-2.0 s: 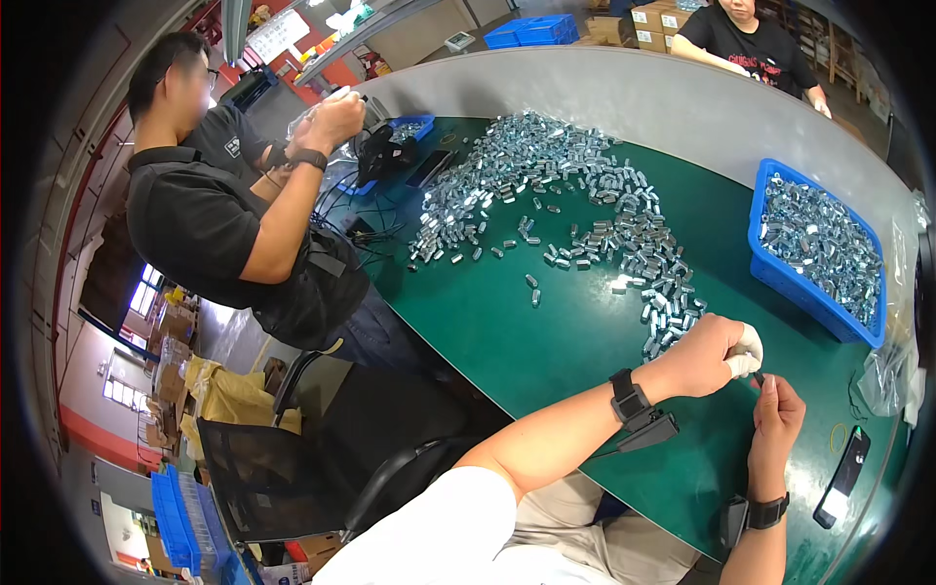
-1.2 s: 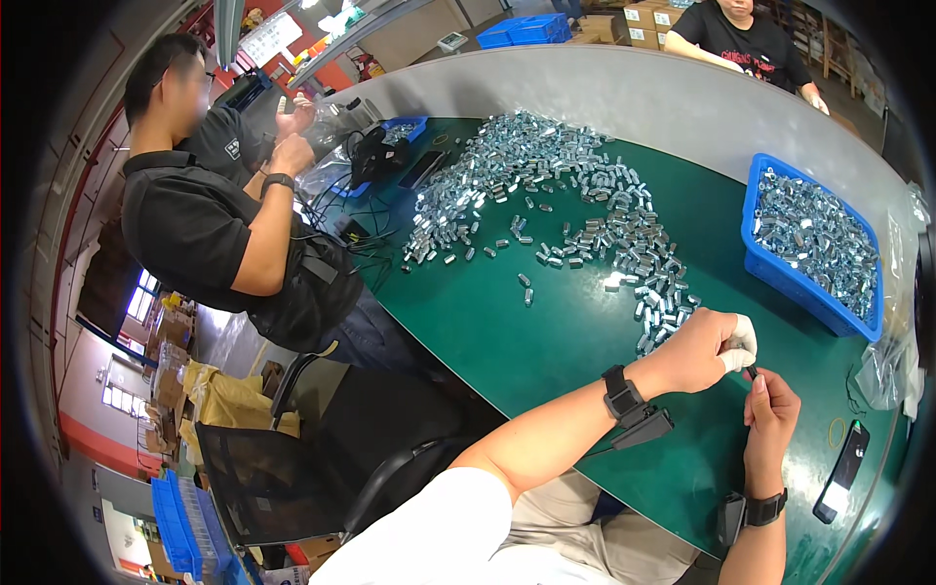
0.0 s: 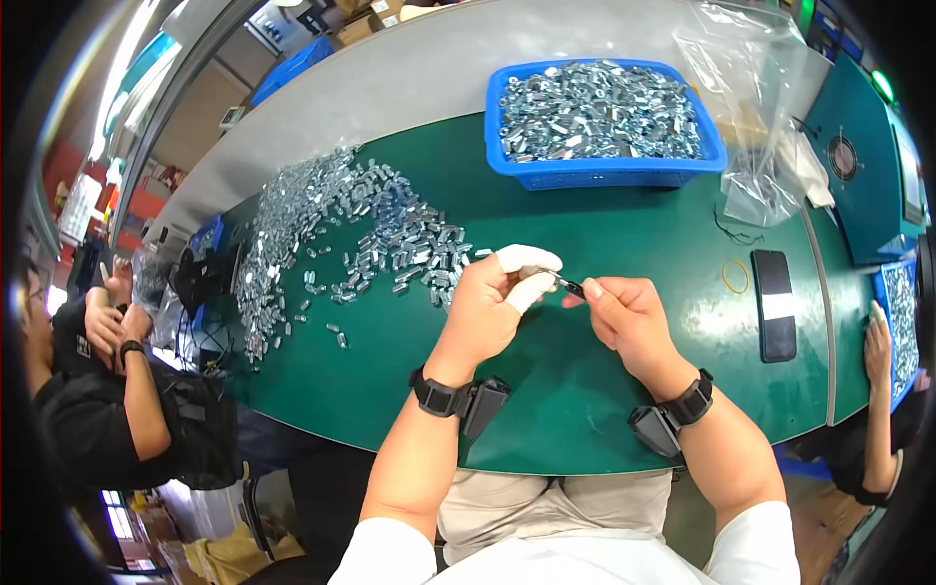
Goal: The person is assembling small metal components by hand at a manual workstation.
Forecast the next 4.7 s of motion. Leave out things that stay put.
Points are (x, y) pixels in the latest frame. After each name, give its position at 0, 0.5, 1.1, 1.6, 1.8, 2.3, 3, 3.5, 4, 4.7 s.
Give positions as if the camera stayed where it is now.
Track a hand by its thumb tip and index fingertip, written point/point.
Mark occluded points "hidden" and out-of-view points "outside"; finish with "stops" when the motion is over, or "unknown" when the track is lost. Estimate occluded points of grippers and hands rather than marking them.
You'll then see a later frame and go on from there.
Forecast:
black-handled thread gauge: (576, 290) (573, 291) (575, 287) (576, 280) (585, 275) (568, 287) (570, 274) (589, 271) (585, 286) (593, 289)
silver hex coupling nut: (547, 275) (541, 281) (532, 275) (517, 84) hidden hidden hidden hidden hidden hidden
left hand: (545, 279)/(555, 264) (539, 278)/(544, 274) (534, 258)/(534, 277) (539, 101)/(520, 83) (578, 134)/(556, 95) (568, 88)/(552, 62) (500, 266)/(499, 259) (542, 257)/(546, 254) (560, 279)/(563, 286) (560, 286)/(561, 290)
right hand: (586, 287)/(568, 306) (577, 293)/(567, 305) (574, 293)/(568, 281) (572, 286)/(566, 279) (581, 280)/(573, 274) (567, 292)/(561, 288) (575, 280)/(567, 278) (597, 274)/(586, 272) (588, 289)/(584, 283) (599, 280)/(593, 295)

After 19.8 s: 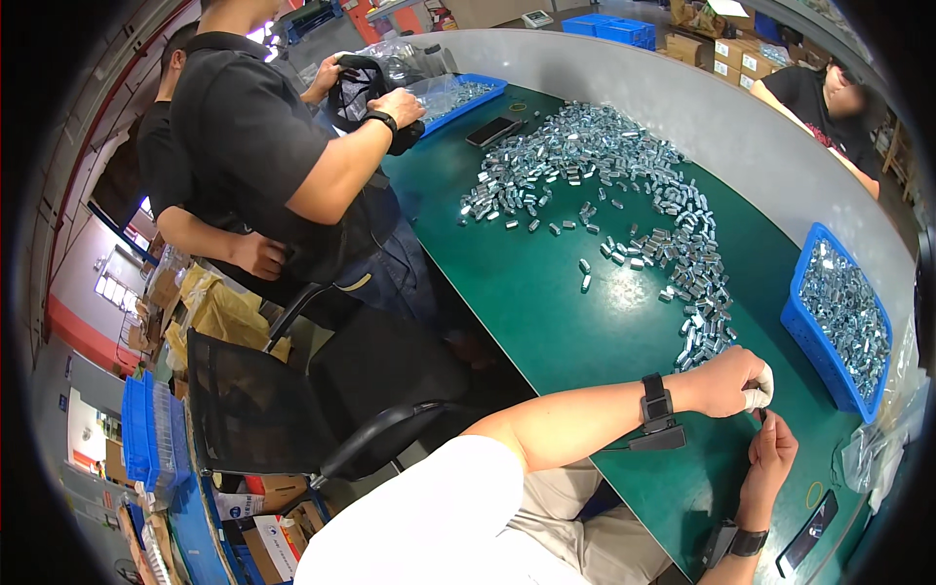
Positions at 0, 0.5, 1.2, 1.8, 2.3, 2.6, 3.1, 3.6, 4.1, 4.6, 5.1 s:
left hand: (762, 402)/(761, 401) (761, 408)/(765, 405) (769, 403)/(759, 398) (775, 397)/(767, 401) (804, 315)/(806, 314) (782, 307)/(783, 302) (716, 332)/(731, 328) (723, 331)/(729, 330) (763, 383)/(770, 379) (758, 402)/(763, 403) (753, 407)/(759, 402)

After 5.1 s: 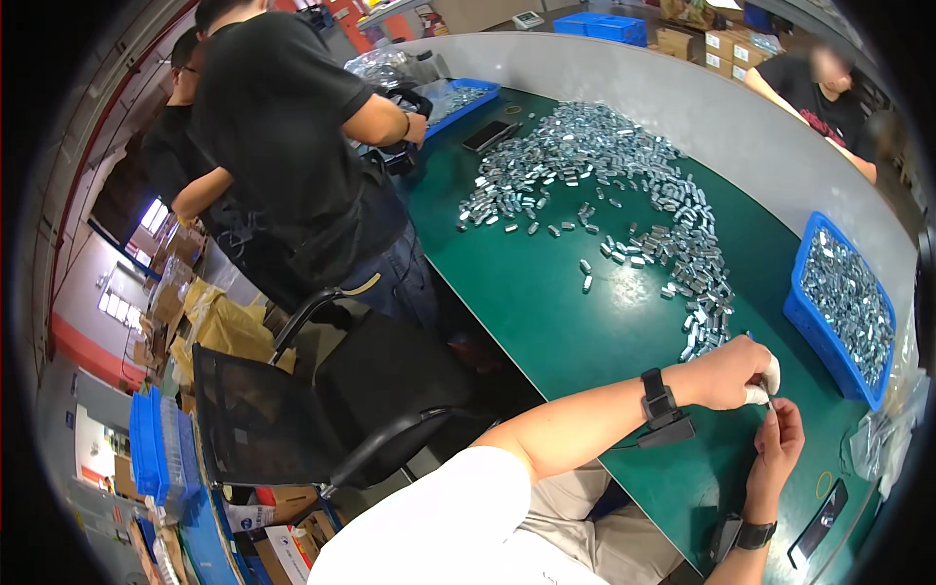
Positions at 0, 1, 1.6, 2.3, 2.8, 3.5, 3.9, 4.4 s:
left hand: (759, 400)/(765, 394) (752, 384)/(744, 391) (750, 384)/(751, 384) (759, 322)/(763, 311) (738, 342)/(743, 335) (765, 394)/(767, 393) (763, 401)/(771, 401) (768, 401)/(777, 398)

